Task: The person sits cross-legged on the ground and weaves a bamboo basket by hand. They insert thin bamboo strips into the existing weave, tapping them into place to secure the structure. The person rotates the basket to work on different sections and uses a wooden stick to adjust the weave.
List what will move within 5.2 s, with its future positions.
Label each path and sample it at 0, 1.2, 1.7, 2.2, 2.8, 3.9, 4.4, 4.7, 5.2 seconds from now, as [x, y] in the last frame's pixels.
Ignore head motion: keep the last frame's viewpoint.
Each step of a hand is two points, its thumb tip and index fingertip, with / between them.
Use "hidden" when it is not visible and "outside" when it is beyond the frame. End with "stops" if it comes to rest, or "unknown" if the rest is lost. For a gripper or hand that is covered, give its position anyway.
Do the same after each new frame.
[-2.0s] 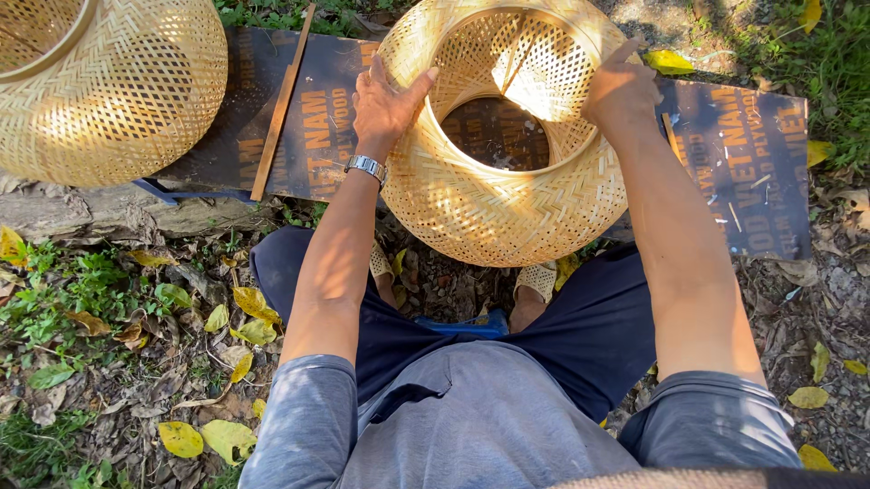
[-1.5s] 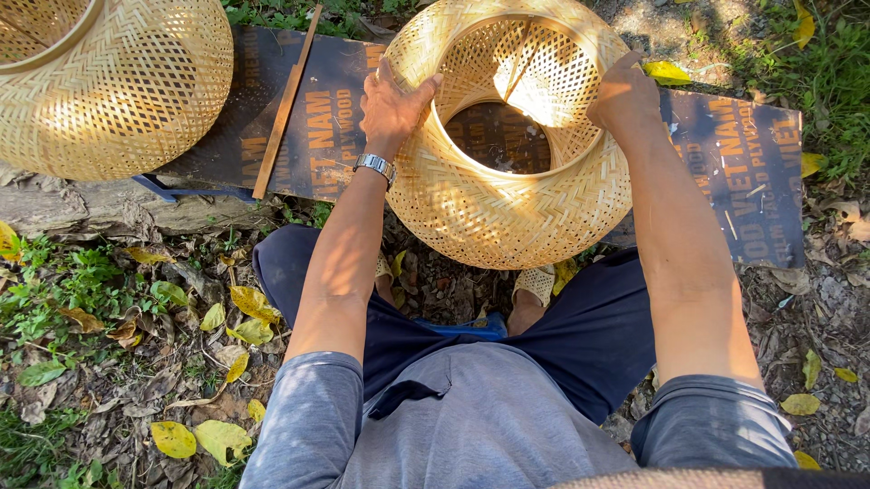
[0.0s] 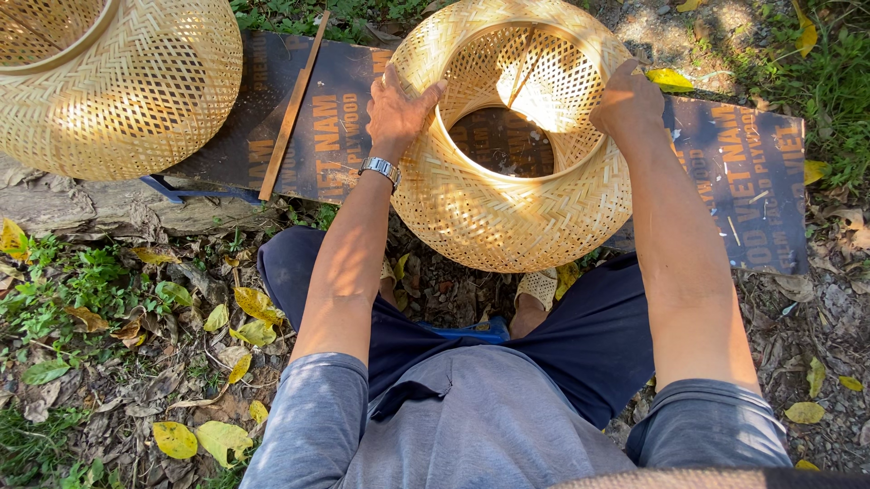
left hand: [447, 90]/[389, 66] [444, 87]/[388, 66] [444, 92]/[385, 70] [443, 92]/[400, 60] [437, 87]/[421, 53] [474, 72]/[447, 34] [396, 125]/[362, 107] [399, 120]/[362, 106] [410, 133]/[362, 120]
right hand: [605, 113]/[641, 58] [558, 83]/[579, 34] [489, 85]/[447, 52] [584, 90]/[614, 54] [599, 112]/[615, 88] [605, 118]/[620, 92] [613, 151]/[637, 126] [596, 156]/[628, 129] [596, 153]/[636, 128]

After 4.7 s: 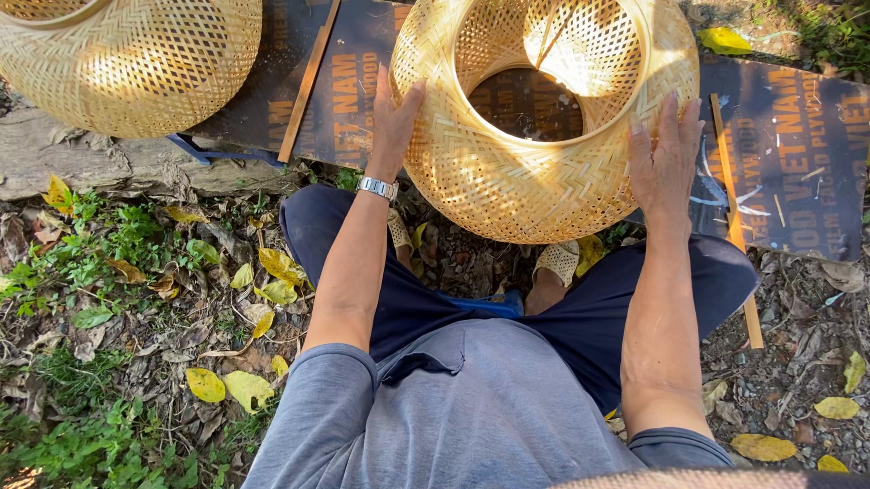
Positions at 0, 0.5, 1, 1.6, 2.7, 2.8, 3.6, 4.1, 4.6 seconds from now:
left hand: [421, 83]/[384, 67] [432, 97]/[384, 82] [448, 111]/[381, 94] [462, 147]/[393, 133] [472, 148]/[401, 138] [472, 148]/[400, 139] [498, 179]/[436, 132] stops
right hand: [633, 124]/[674, 95] [633, 122]/[683, 93] [619, 123]/[696, 99] [616, 150]/[703, 150] [485, 223]/[520, 174] [484, 224]/[519, 175] [503, 225]/[553, 179] [510, 219]/[567, 178] [505, 225]/[567, 176]

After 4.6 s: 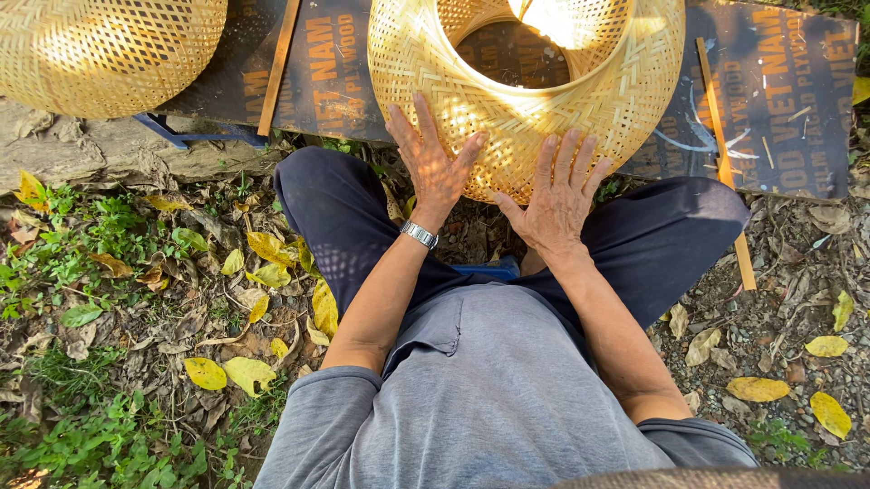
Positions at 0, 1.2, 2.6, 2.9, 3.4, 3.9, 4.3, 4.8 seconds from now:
left hand: [482, 141]/[419, 98] [485, 143]/[401, 105] [453, 117]/[376, 96] [446, 112]/[373, 91] [434, 81]/[364, 67] [411, 53]/[354, 43] [411, 50]/[359, 45] [406, 39]/[359, 42]
right hand: [494, 194]/[556, 138] [581, 145]/[649, 134] [608, 119]/[674, 118] [622, 109]/[681, 114] [644, 77]/[708, 81] [671, 67]/[706, 80] [685, 1]/[676, 20] [688, 20]/[668, 30]

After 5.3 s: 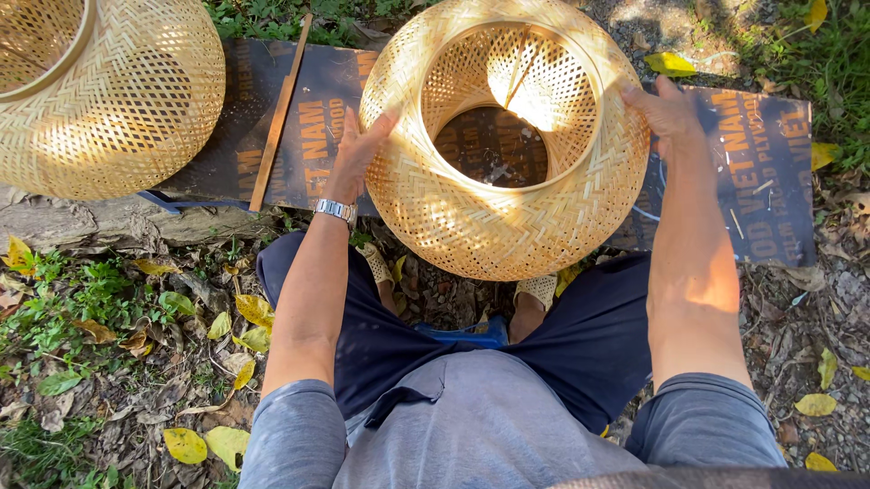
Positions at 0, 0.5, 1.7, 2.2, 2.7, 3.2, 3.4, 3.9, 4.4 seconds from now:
left hand: [387, 113]/[347, 113] [396, 67]/[392, 80] [369, 115]/[348, 87] [393, 82]/[384, 55] [392, 84]/[382, 54] [367, 121]/[357, 88] [378, 124]/[360, 92] [386, 129]/[360, 92] [398, 132]/[368, 94]
right hand: [625, 83]/[657, 78] [590, 49]/[609, 43] [609, 97]/[638, 74] [586, 163]/[625, 137] [586, 165]/[627, 138] [594, 171]/[631, 134] [589, 171]/[633, 136] [584, 171]/[633, 133] [577, 170]/[631, 135]

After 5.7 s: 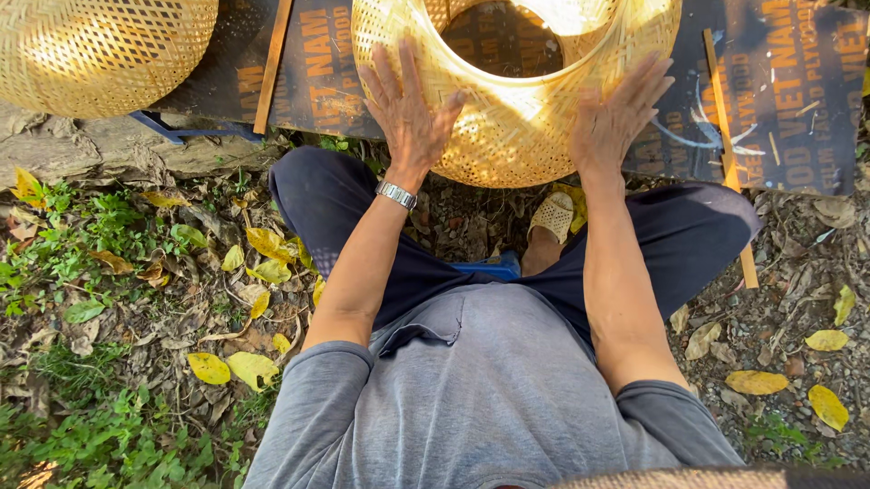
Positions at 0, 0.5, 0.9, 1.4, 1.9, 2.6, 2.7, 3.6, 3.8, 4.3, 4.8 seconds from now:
round woven bamboo basket: [517, 31] [515, 29] [512, 27] [508, 26] [509, 33] [518, 24] [518, 24] [508, 23] [509, 22] [513, 25] [500, 19]
left hand: [466, 98]/[404, 47] [479, 128]/[407, 54] [478, 129]/[409, 57] [476, 125]/[403, 61] [477, 131]/[397, 67] [478, 134]/[401, 69] [477, 137]/[400, 71] [410, 87]/[349, 38] [422, 92]/[357, 44] [389, 39]/[340, 1] [399, 77]/[345, 58]
right hand: [595, 85]/[657, 57] [581, 95]/[650, 54] [538, 100]/[567, 55] [646, 25]/[637, 48] [471, 195]/[500, 137] [584, 103]/[648, 51] [625, 62]/[697, 12] [656, 18]/outside [625, 41]/outside [622, 77]/[667, 51] [616, 57]/[667, 9]

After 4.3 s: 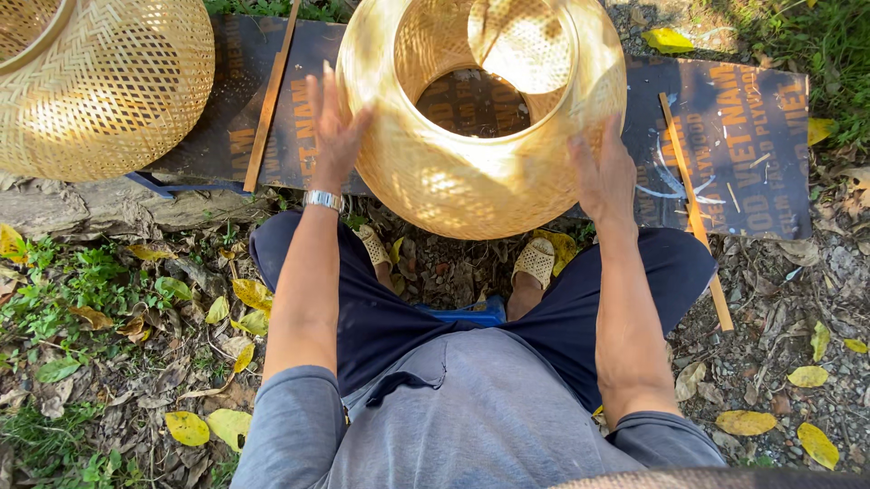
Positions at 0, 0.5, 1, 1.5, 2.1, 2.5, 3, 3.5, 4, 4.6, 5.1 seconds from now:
round woven bamboo basket: [481, 91] [469, 87] [465, 87] [459, 89] [457, 91] [459, 95] [463, 102] [460, 106] [464, 107] [466, 105] [459, 94]
left hand: [371, 106]/[326, 74] [381, 138]/[331, 122] [365, 117]/[318, 102] [328, 87]/[302, 71] [348, 118]/[307, 101] [354, 121]/[311, 103] [332, 112]/[297, 101] [357, 130]/[309, 118] [324, 117]/[297, 114] [326, 99]/[300, 90] [348, 110]/[312, 103]
right hand: [580, 133]/[619, 109] [574, 116]/[615, 74] [546, 138]/[598, 93] [558, 157]/[588, 124] [574, 113]/[612, 70] [547, 108]/[592, 60] [576, 128]/[620, 90] [556, 100]/[594, 60] [596, 104]/[623, 73] [612, 105]/[631, 78] [571, 101]/[602, 61]

